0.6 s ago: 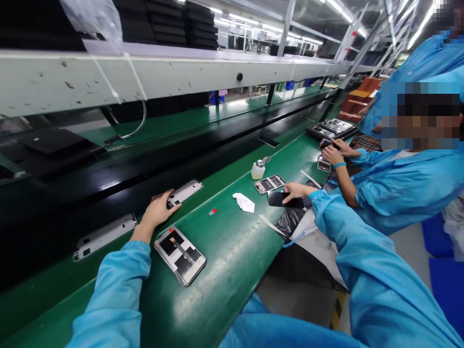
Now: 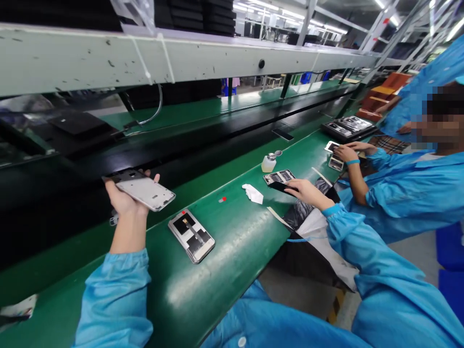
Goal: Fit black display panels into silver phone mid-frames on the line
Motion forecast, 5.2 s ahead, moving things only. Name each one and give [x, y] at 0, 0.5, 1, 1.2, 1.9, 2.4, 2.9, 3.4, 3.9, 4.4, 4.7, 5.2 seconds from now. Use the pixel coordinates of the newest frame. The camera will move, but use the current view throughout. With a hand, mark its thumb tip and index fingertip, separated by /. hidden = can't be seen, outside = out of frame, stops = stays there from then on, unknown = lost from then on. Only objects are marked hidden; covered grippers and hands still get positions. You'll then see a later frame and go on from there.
silver phone mid-frame: [146, 192] [170, 289] [173, 269] [172, 249] [131, 236] [131, 257] [54, 326] outside outside [30, 288] outside outside
black display panel: [284, 189] [150, 292] [103, 262] [110, 257] [60, 245] [80, 230] [76, 240] [145, 190] [160, 188] [123, 226] [95, 254] [65, 250]
left hand: [110, 168]/[138, 171] [169, 224]/[219, 221] [168, 239]/[203, 217] [187, 252]/[195, 213] [156, 239]/[159, 203] [106, 231]/[158, 201] [28, 262]/[125, 223] outside/[80, 222] outside/[64, 244] outside outside outside
right hand: [283, 190]/[284, 193] [226, 231]/[211, 238] [210, 207]/[205, 193] [205, 200]/[202, 189] [223, 194]/[230, 200] [228, 198]/[232, 201] [201, 191]/[196, 201] [180, 209]/[137, 214] [192, 204]/[154, 210] unknown

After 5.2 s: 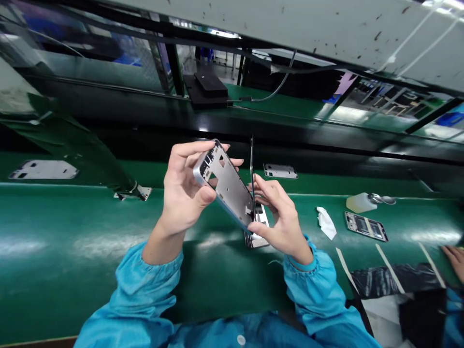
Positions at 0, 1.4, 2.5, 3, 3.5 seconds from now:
silver phone mid-frame: [226, 186] [263, 223] [252, 212] [211, 174] [207, 182]
black display panel: [252, 179] [263, 223] [252, 212] [211, 174] [207, 182]
left hand: [210, 188]/[212, 147] [248, 182]/[271, 189] [234, 157]/[246, 169] unknown
right hand: [245, 229]/[251, 175] [286, 187]/[258, 205] [275, 174]/[253, 195] [242, 201]/[243, 222] [213, 238]/[218, 240]

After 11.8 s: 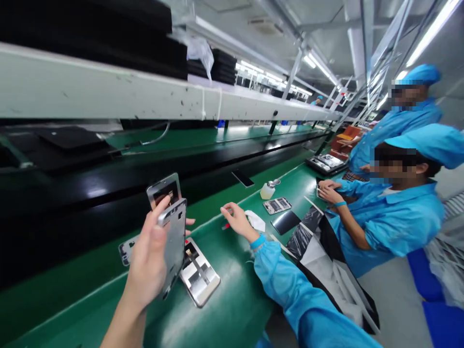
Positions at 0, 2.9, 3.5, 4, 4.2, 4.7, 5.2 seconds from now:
silver phone mid-frame: [173, 246] hidden [145, 242] [153, 250] [159, 248] [169, 230] [162, 248]
black display panel: [165, 193] [177, 204] [179, 225] [161, 231] [160, 239] [170, 228] [162, 248]
right hand: [215, 203]/[220, 210] [188, 246]/[172, 206] [182, 256]/[170, 212] [172, 265]/[163, 216] [173, 274]/[160, 223] [174, 250]/[163, 213] [182, 229]/[172, 205]

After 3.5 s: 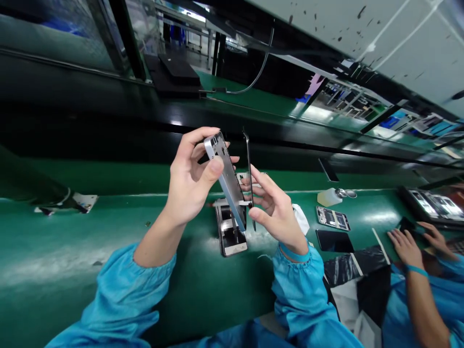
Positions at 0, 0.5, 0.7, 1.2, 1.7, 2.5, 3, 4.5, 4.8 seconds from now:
silver phone mid-frame: [226, 181] [231, 192] [231, 193] [239, 181] [224, 192] [249, 214] [246, 213] [176, 167] [185, 176]
black display panel: [249, 181] [238, 179] [234, 185] [241, 180] [224, 192] [249, 214] [246, 213] [176, 167] [185, 176]
white wiping cloth: [301, 218] [301, 218] [301, 218] [301, 218] [301, 218] [301, 218] [301, 218] [301, 218] [291, 215]
left hand: [225, 156]/[217, 135] [241, 167]/[230, 146] [236, 172]/[226, 147] [227, 169]/[221, 133] [189, 135]/[222, 141] [235, 158]/[255, 167] [243, 158]/[255, 169] [73, 145]/[141, 129] [75, 142]/[136, 136]
right hand: [246, 212]/[242, 164] [234, 214]/[237, 164] [232, 222]/[232, 170] [237, 202]/[236, 162] [252, 187]/[247, 159] [265, 166]/[251, 185] [266, 166]/[256, 193] [254, 203]/[253, 194] [278, 214]/[278, 208]

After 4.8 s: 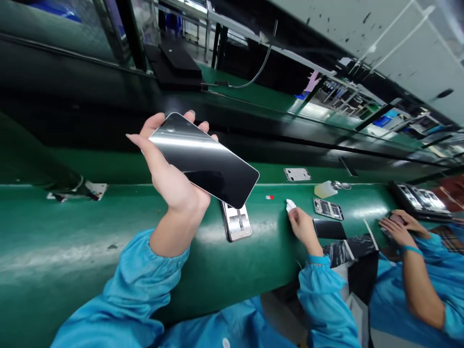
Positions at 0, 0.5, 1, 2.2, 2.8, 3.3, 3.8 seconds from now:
silver phone mid-frame: [204, 160] [209, 161] [215, 166] [244, 172] [253, 166] [286, 148] [277, 154]
black display panel: [204, 160] [209, 161] [215, 166] [244, 172] [253, 166] [286, 148] [277, 154]
white wiping cloth: [291, 206] [227, 217] [233, 229] [243, 217] [262, 204] [291, 184] [279, 195]
left hand: [116, 123]/[163, 121] [135, 146]/[173, 127] [143, 142]/[178, 125] [216, 137]/[225, 136] [235, 129]/[239, 133] [286, 110]/[292, 125] [290, 132]/[283, 130]
right hand: [280, 202]/[280, 197] [243, 203]/[247, 208] [249, 211]/[233, 218] [266, 206]/[237, 222] [277, 194]/[249, 210] [308, 171]/[290, 187] [288, 189]/[288, 190]

